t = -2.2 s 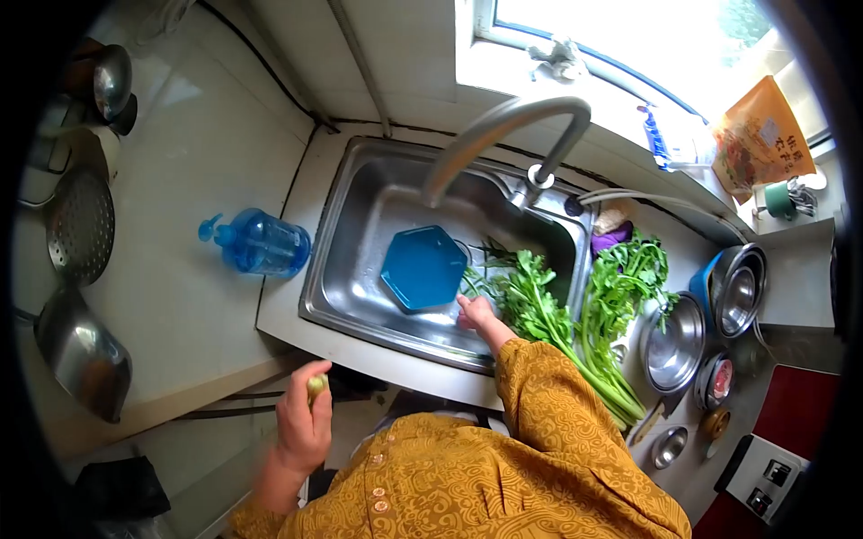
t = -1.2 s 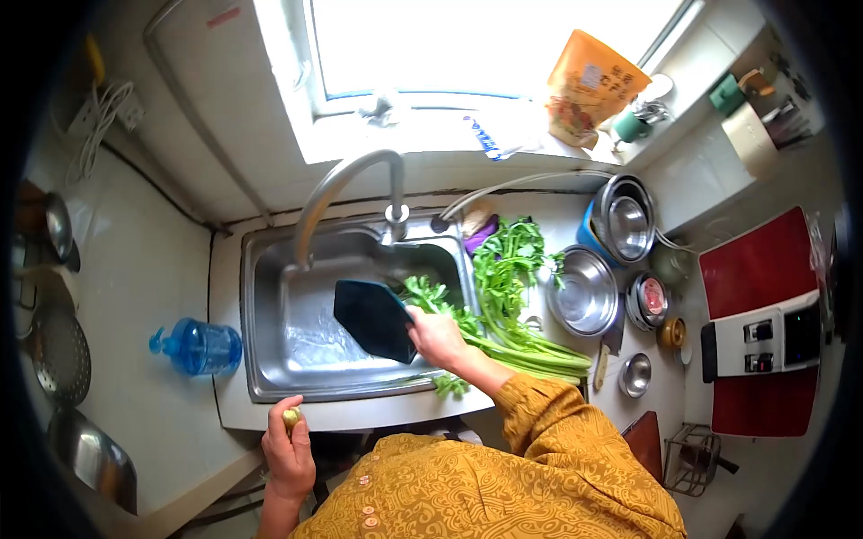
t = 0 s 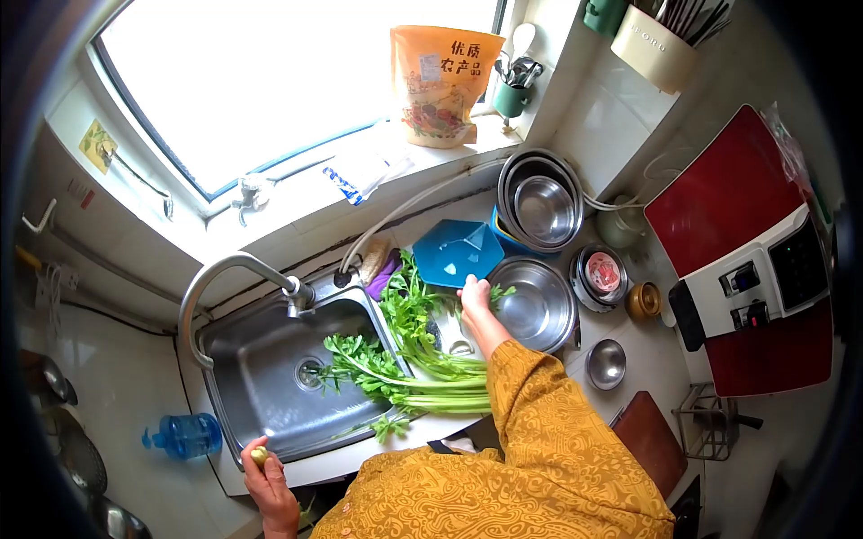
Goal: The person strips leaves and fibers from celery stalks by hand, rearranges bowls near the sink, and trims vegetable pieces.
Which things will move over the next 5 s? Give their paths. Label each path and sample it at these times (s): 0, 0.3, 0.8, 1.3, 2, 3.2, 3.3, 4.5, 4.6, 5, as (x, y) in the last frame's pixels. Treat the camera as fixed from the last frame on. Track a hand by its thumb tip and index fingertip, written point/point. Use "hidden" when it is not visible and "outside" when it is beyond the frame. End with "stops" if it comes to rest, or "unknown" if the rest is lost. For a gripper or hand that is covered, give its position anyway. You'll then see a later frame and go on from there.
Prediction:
small nested steel bowls: (542, 209) (542, 209) (542, 209) (544, 208) (541, 200) (526, 310) stops
wide steel basin: (541, 197) (541, 197) (541, 197) (541, 197) (541, 197) (541, 197) (541, 200) (344, 354) (310, 395) (280, 377)
thin leafless celery stalks: (259, 455) (267, 449) (274, 444) (278, 431) (261, 430) (253, 441) (244, 438) (190, 458) (182, 467) (173, 453)
left hand: (266, 457)/(265, 441) (271, 452)/(271, 436) (277, 447)/(277, 432) (287, 439)/(284, 424) (270, 434)/(268, 417) (262, 443)/(260, 427) (254, 443)/(252, 427) (217, 456)/(210, 440) (210, 465)/(201, 450) (220, 498)/(209, 484)
right hand: (470, 276)/(467, 284) (467, 269)/(462, 277) (467, 265)/(459, 271) (506, 236)/(513, 209) (546, 208)/(561, 199) (514, 256)/(533, 231) (514, 241)/(523, 223) (389, 389)/(380, 387) (345, 414)/(336, 411) (296, 402)/(292, 405)

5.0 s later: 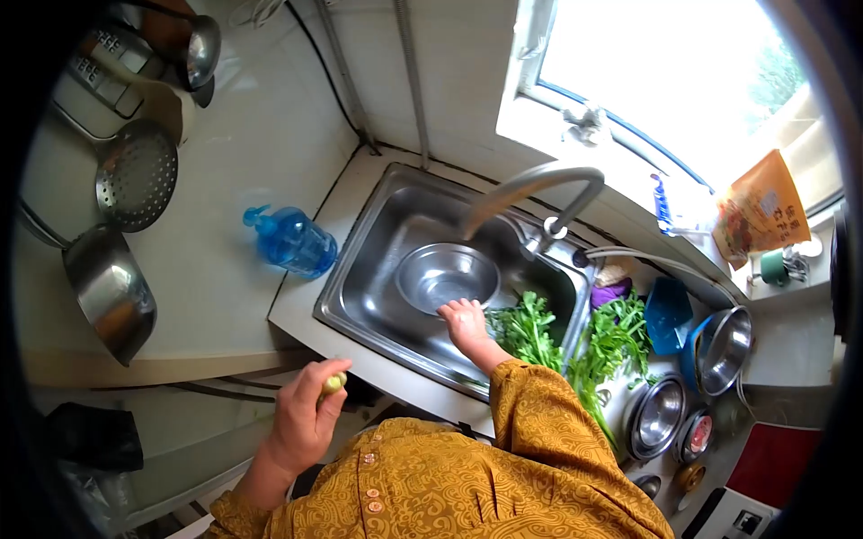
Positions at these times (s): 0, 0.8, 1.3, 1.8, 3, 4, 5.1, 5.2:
thin leafless celery stalks: (364, 301) (369, 254) (363, 286) (404, 268) (413, 270) stops
single long celery stalk: hidden hidden hidden hidden (608, 426) (641, 444) (643, 412) (623, 412)
left hand: (344, 389)/(345, 363) (320, 169)/(336, 151) (465, 289)/(472, 274) (469, 289)/(482, 260) (573, 433)/(596, 418) (630, 437)/(666, 411) (535, 449)/(544, 437) (486, 446)/(499, 439)
right hand: (448, 316)/(440, 314) (374, 333)/(364, 314) (443, 359)/(443, 347) (544, 420)/(547, 413) (621, 449)/(634, 445) (655, 455)/(661, 451) (686, 417)/(683, 399) (674, 425)/(669, 414)

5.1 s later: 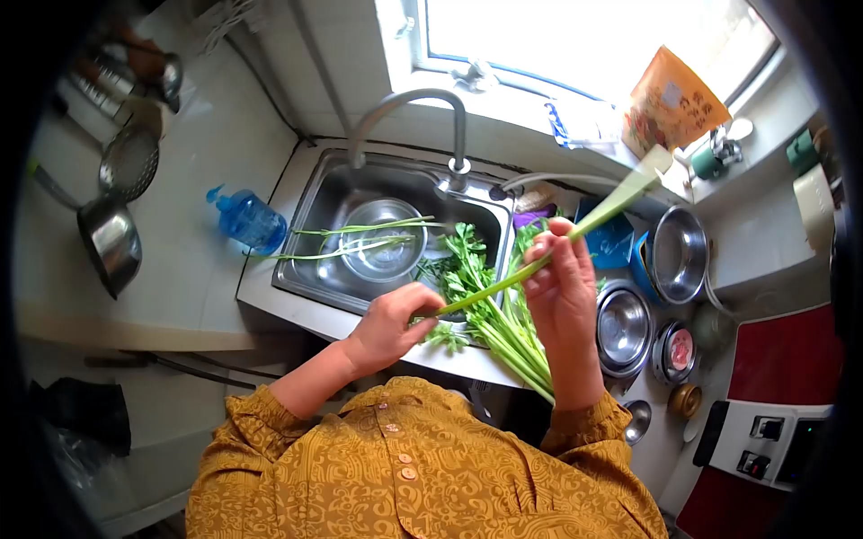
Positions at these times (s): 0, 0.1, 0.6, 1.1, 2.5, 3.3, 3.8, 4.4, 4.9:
single long celery stalk: (537, 267) (510, 260) (394, 281) (341, 326) (317, 314) (411, 288) (352, 241) (356, 251) (356, 251)
leafy celery head: (526, 283) (526, 283) (526, 283) (526, 283) (526, 283) (526, 283) (526, 283) (526, 283) (530, 307)
left hand: (437, 323)/(442, 308) (390, 324)/(396, 312) (289, 345)/(289, 338) (236, 322)/(246, 320) (223, 334)/(228, 340) (296, 329)/(301, 297) (337, 238)/(338, 237) (423, 306)/(434, 289) (472, 361)/(503, 316)
right hand: (565, 241)/(550, 222) (540, 241)/(527, 229) (314, 291)/(312, 277) (212, 341)/(215, 344) (260, 322)/(238, 327) (311, 316)/(304, 319) (495, 355)/(489, 349) (572, 368)/(577, 365) (579, 349)/(588, 341)

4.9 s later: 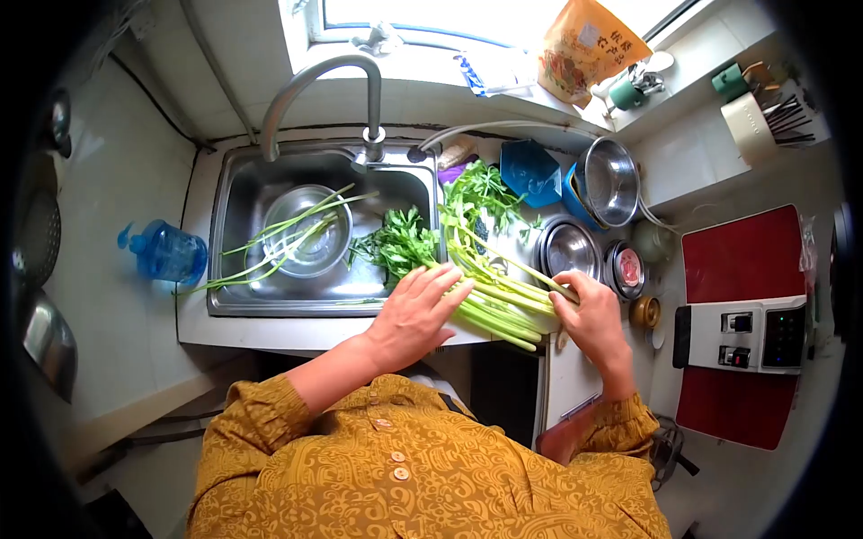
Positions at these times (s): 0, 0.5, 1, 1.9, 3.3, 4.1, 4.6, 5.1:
leafy celery head: (488, 263) (475, 305) (433, 280) (377, 324) (429, 282) (495, 257) (455, 257) (408, 254)
left hand: (450, 334)/(473, 281) (448, 317)/(446, 300) (299, 340)/(301, 323) (260, 378)/(253, 355) (288, 366)/(303, 360) (327, 389)/(327, 392) (298, 393)/(309, 387) (216, 408)/(213, 397)
right hand: (555, 293)/(560, 283) (556, 348)/(558, 229) (437, 239)/(431, 231) (317, 317)/(315, 297) (436, 303)/(434, 290) (541, 216)/(537, 210) (477, 224)/(478, 217) (465, 178)/(467, 163)

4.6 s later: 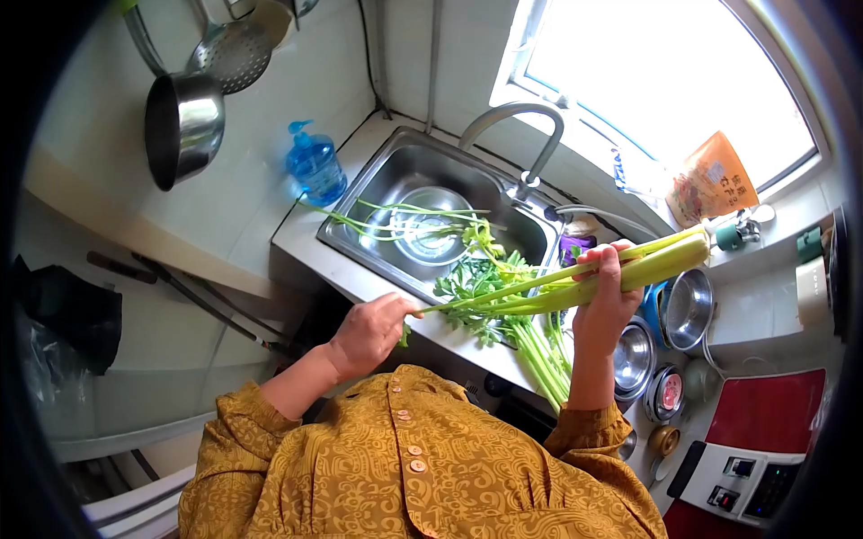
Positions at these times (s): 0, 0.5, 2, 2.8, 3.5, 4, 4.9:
leafy celery head: (566, 287) (524, 261) (569, 327) (562, 329) (568, 319) (552, 321) (557, 310)
left hand: (402, 316)/(412, 317) (292, 299)/(296, 289) (467, 335)/(479, 316) (416, 260)/(411, 275) (459, 355)/(452, 350) (453, 337)/(444, 330) (416, 321)/(408, 325)
right hand: (609, 250)/(610, 247) (623, 210)/(624, 205) (566, 323)/(576, 310) (548, 312)/(566, 299) (566, 299)/(575, 286) (539, 302)/(548, 290) (560, 282)/(568, 272)

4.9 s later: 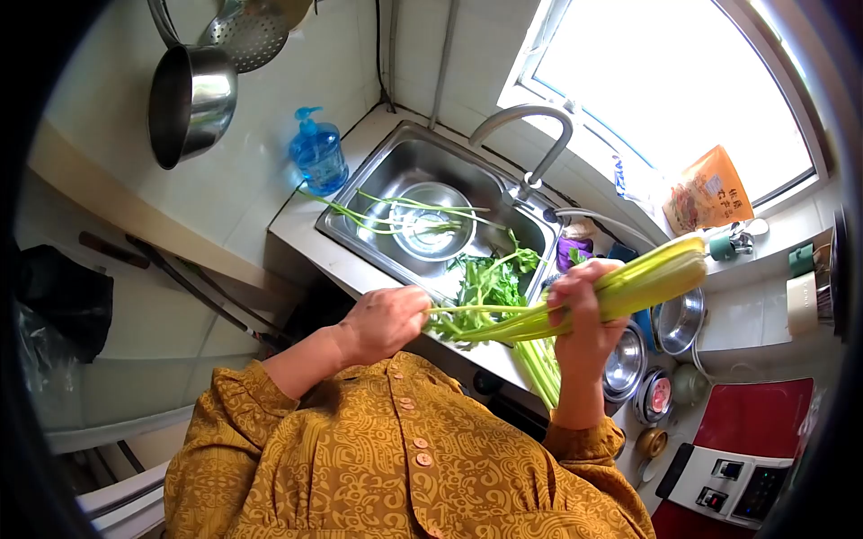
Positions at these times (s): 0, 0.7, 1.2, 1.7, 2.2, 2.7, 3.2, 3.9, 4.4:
leafy celery head: (569, 309) (529, 316) (488, 318) (564, 358) (528, 342) (517, 343) (575, 333) (586, 326) (584, 302)
left hand: (425, 315)/(416, 319) (281, 294)/(279, 284) (386, 301)/(412, 278) (398, 333)/(413, 320) (392, 328)/(397, 326) (383, 282)/(380, 288) (385, 304)/(386, 302) (309, 278)/(308, 278) (297, 281)/(293, 285)
right hand: (575, 281)/(584, 272) (584, 277)/(590, 270) (553, 320)/(540, 297) (585, 372)/(583, 347) (525, 358)/(528, 339) (517, 355)/(525, 335) (586, 331)/(597, 303) (651, 308)/(652, 288) (667, 272)/(669, 250)

